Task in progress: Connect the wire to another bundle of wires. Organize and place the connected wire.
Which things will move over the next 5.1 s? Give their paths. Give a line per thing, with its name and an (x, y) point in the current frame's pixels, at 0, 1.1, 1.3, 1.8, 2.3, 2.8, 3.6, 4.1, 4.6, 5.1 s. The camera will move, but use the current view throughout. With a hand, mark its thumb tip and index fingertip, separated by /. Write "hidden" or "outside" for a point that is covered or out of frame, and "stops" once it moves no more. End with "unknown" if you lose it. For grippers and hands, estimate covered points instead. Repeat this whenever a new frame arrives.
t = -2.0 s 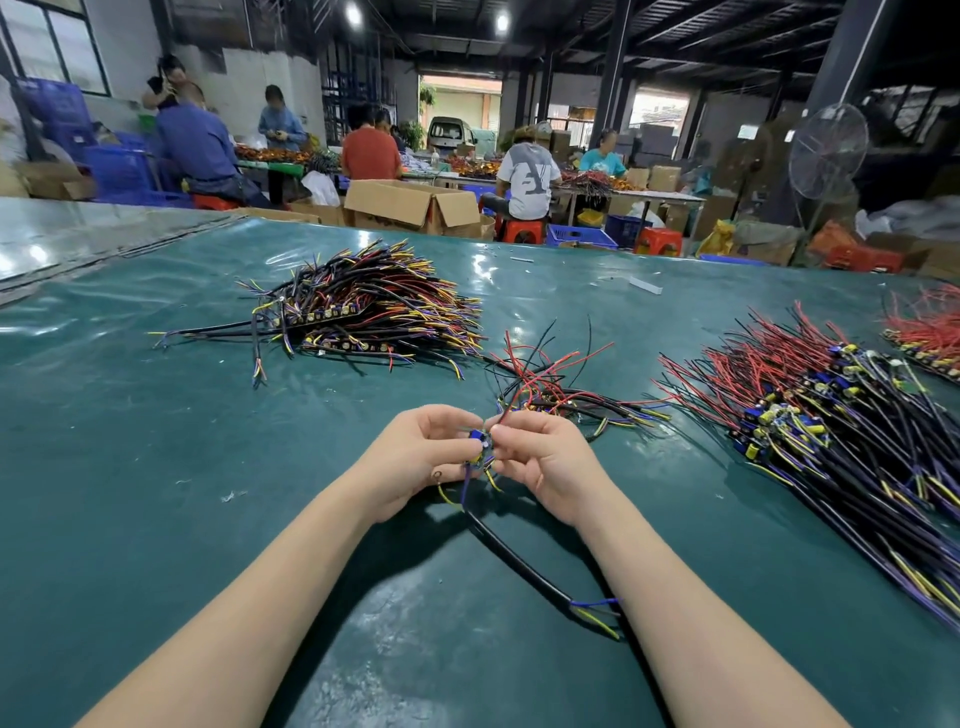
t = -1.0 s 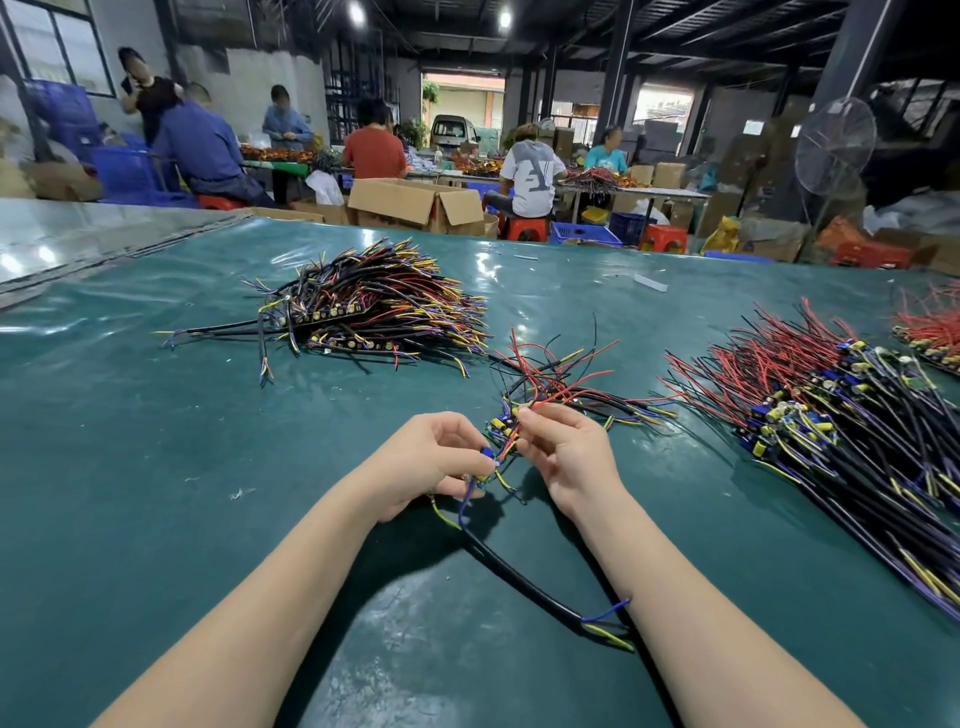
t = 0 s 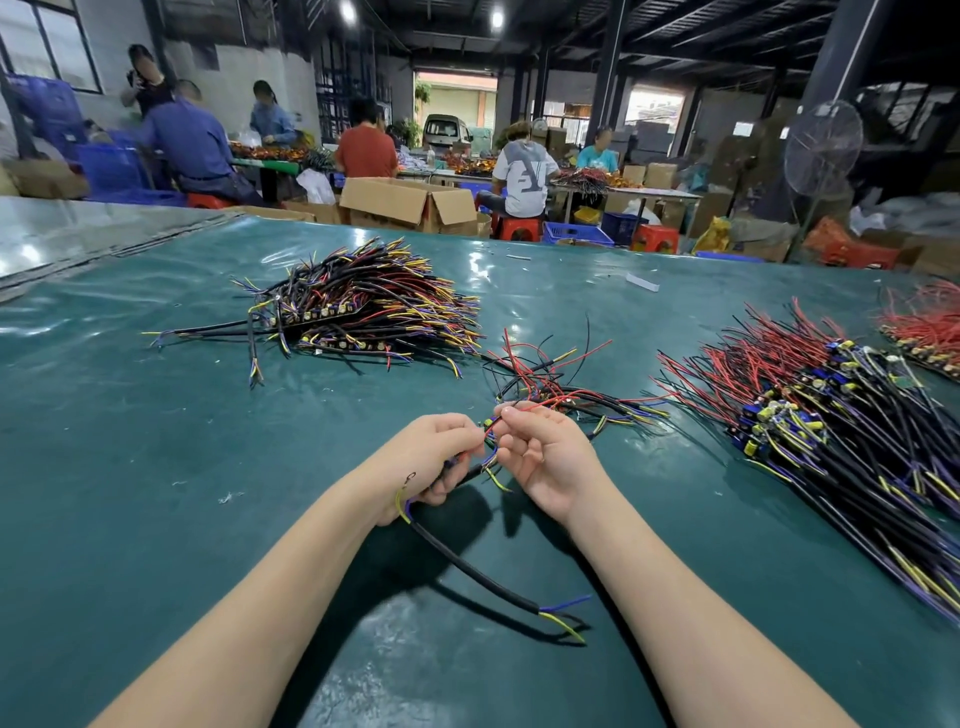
black cable harness with small circuit board and red and black leads: (444, 471) (451, 456) (456, 458) (453, 457) (456, 459) (439, 465) (449, 472) (445, 474) (459, 476) (470, 479)
left hand: (478, 437)/(477, 455) (474, 445)/(478, 459) (482, 449)/(484, 462) (488, 452)/(483, 466) (495, 456)/(489, 466) (475, 426)/(470, 433) (480, 446)/(476, 452) (479, 447)/(473, 459) (475, 457)/(490, 461) (489, 486)/(498, 473)
right hand: (497, 408)/(497, 409) (483, 428)/(488, 438) (499, 434)/(504, 451) (529, 412)/(530, 421) (571, 394)/(570, 395) (527, 406)/(517, 402) (480, 435)/(478, 434) (503, 415)/(496, 414) (546, 405)/(545, 403) (560, 407)/(562, 408)

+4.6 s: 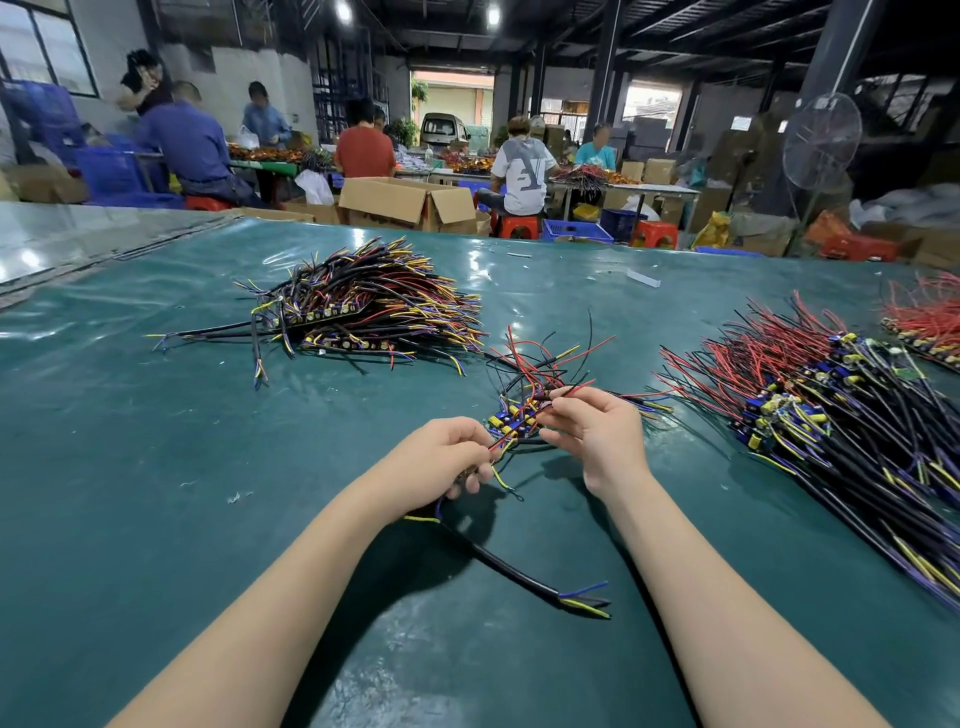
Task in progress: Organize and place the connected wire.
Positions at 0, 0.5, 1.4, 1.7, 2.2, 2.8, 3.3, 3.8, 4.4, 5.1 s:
black cable harness with small circuit board and red and black leads: (465, 473) (476, 476) (448, 475) (401, 452) (456, 466) (471, 435) (455, 453) (455, 459) (457, 444) (447, 465)
left hand: (480, 454)/(495, 458) (495, 483)/(504, 470) (470, 458)/(473, 461) (436, 425)/(422, 451) (470, 449)/(490, 455) (481, 436)/(483, 435) (467, 438)/(460, 443) (470, 437)/(466, 440) (476, 426)/(480, 439) (469, 437)/(479, 441)
right hand: (550, 402)/(549, 399) (564, 403)/(566, 404) (576, 388)/(577, 385) (608, 371)/(610, 374) (481, 429)/(474, 424) (493, 418)/(496, 413) (482, 428)/(486, 420) (479, 426)/(483, 421) (493, 410)/(498, 402) (480, 431)/(465, 422)

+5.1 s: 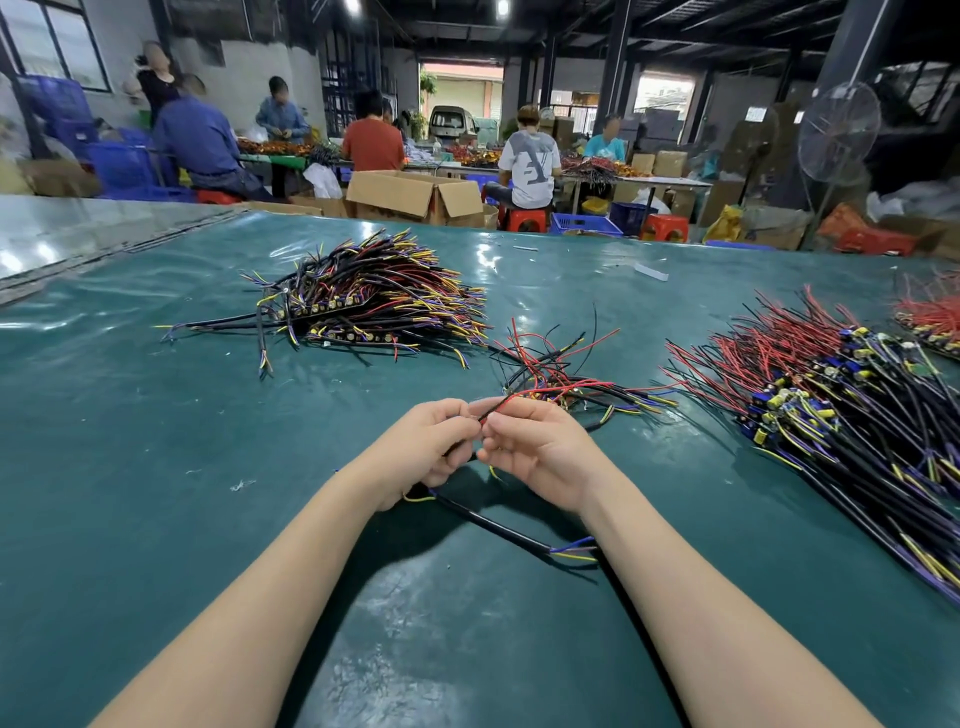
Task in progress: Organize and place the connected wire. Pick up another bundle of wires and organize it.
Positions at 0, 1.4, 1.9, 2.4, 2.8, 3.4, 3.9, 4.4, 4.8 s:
left hand: (471, 427)/(481, 431) (480, 439)/(475, 448) (479, 440)/(476, 451) (478, 444)/(472, 453) (476, 444)/(471, 452) (481, 438)/(480, 448) stops
right hand: (482, 422)/(467, 412) (544, 383)/(549, 375) (563, 374)/(560, 374) (580, 377)/(571, 378) (560, 390)/(568, 379) (516, 401)/(508, 393) (508, 404)/(505, 408) (529, 392)/(525, 395) (561, 389)/(567, 382)

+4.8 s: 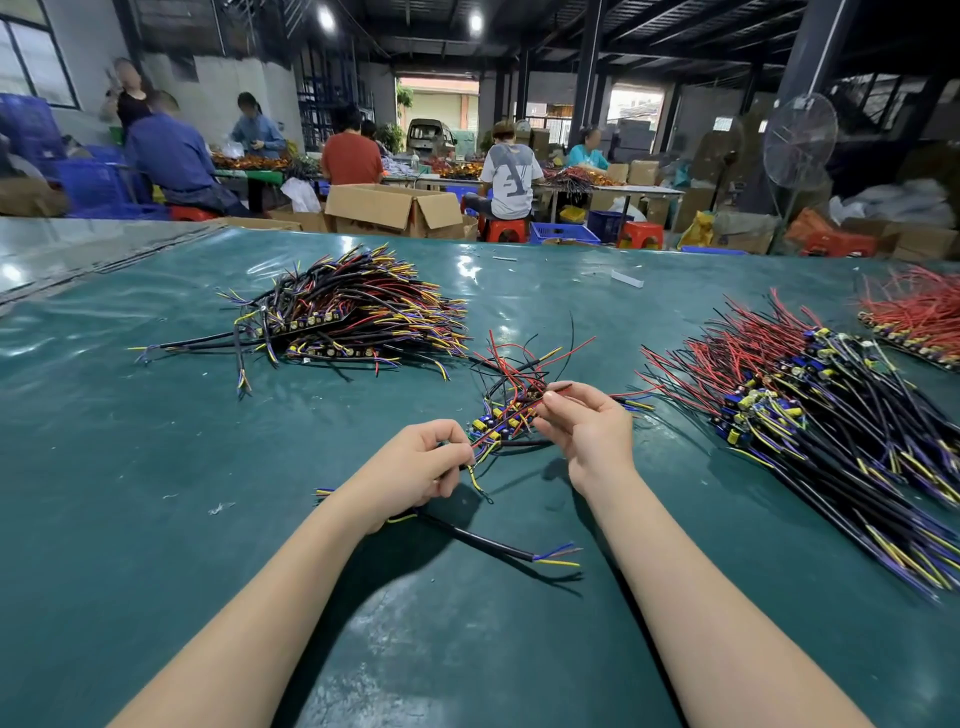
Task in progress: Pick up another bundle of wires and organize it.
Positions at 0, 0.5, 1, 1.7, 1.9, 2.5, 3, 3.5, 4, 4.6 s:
black cable harness with small circuit board and red and black leads: (438, 470) (436, 470) (432, 475) (437, 467) (434, 467) (433, 472) (418, 476) (424, 431) (389, 413) (442, 434)
left hand: (468, 453)/(464, 463) (464, 454)/(463, 467) (464, 455)/(475, 477) (465, 446)/(452, 480) (462, 445)/(452, 481) (463, 452)/(453, 487) (463, 454)/(451, 481) (435, 399)/(443, 404) (393, 379)/(393, 381) (441, 409)/(456, 415)
right hand: (539, 397)/(545, 390) (558, 395)/(553, 394) (557, 387)/(555, 387) (550, 383)/(547, 384) (548, 396)/(549, 393) (555, 427)/(565, 430) (540, 390)/(560, 399) (457, 422)/(458, 439) (477, 429)/(441, 432) (438, 436)/(442, 456)

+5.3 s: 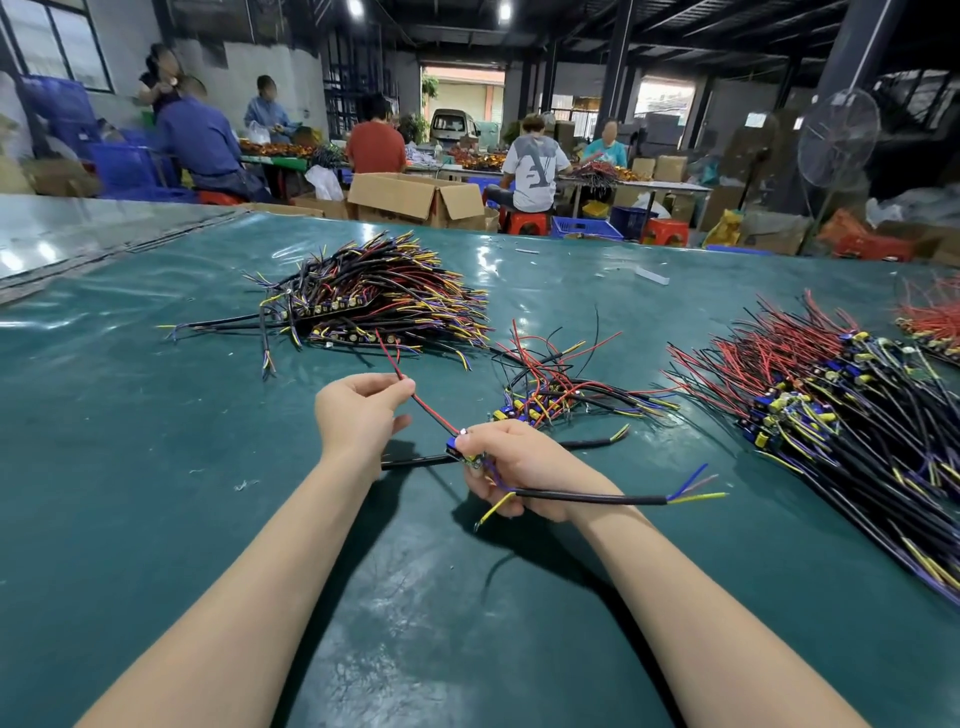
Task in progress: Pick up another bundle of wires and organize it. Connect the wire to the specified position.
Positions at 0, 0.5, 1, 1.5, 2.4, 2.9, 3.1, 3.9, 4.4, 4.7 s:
black cable harness with small circuit board and red and black leads: (462, 449) (486, 447) (486, 447) (476, 447) (470, 435) (476, 433) (470, 437) (467, 456) stops
left hand: (410, 381)/(406, 382) (380, 365)/(387, 371) (360, 367)/(360, 373) (352, 374)/(349, 377) (470, 404)/(482, 418) (467, 401)/(479, 405) (449, 391)/(454, 386) (386, 368)/(389, 374) (360, 368)/(359, 369) (351, 365)/(352, 369)
right hand: (453, 445)/(473, 459) (475, 443)/(498, 460) (475, 445)/(496, 461) (468, 444)/(489, 461) (460, 428)/(474, 454) (469, 421)/(477, 444) (463, 432)/(478, 452) (460, 459)/(476, 473) stops

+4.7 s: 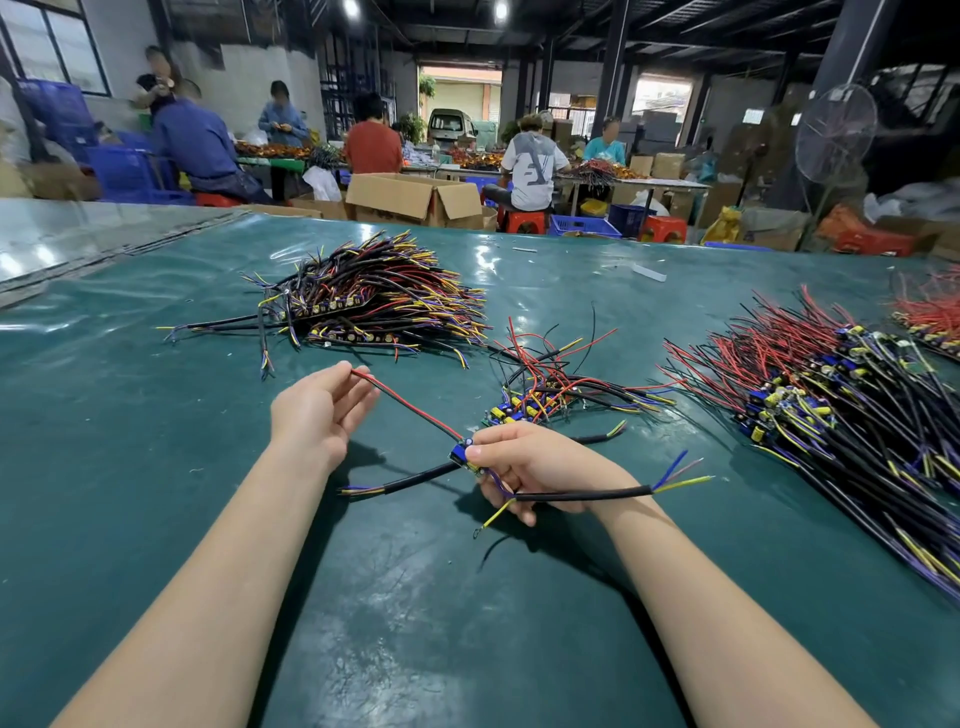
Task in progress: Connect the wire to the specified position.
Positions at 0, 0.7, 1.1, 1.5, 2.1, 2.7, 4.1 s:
black cable harness with small circuit board and red and black leads: (466, 455) (469, 445) (472, 443) (476, 433) (464, 460) (462, 465) (520, 406)
left hand: (349, 365)/(351, 368) (393, 360)/(420, 373) (450, 392)/(477, 402) (460, 391)/(473, 386) (385, 373)/(389, 374) (356, 369)/(359, 373) (482, 440)/(518, 421)
right hand: (460, 455)/(478, 474) (461, 445)/(489, 462) (465, 441)/(478, 461) (470, 430)/(478, 444) (456, 462)/(478, 477) (457, 464)/(478, 482) (520, 383)/(525, 401)

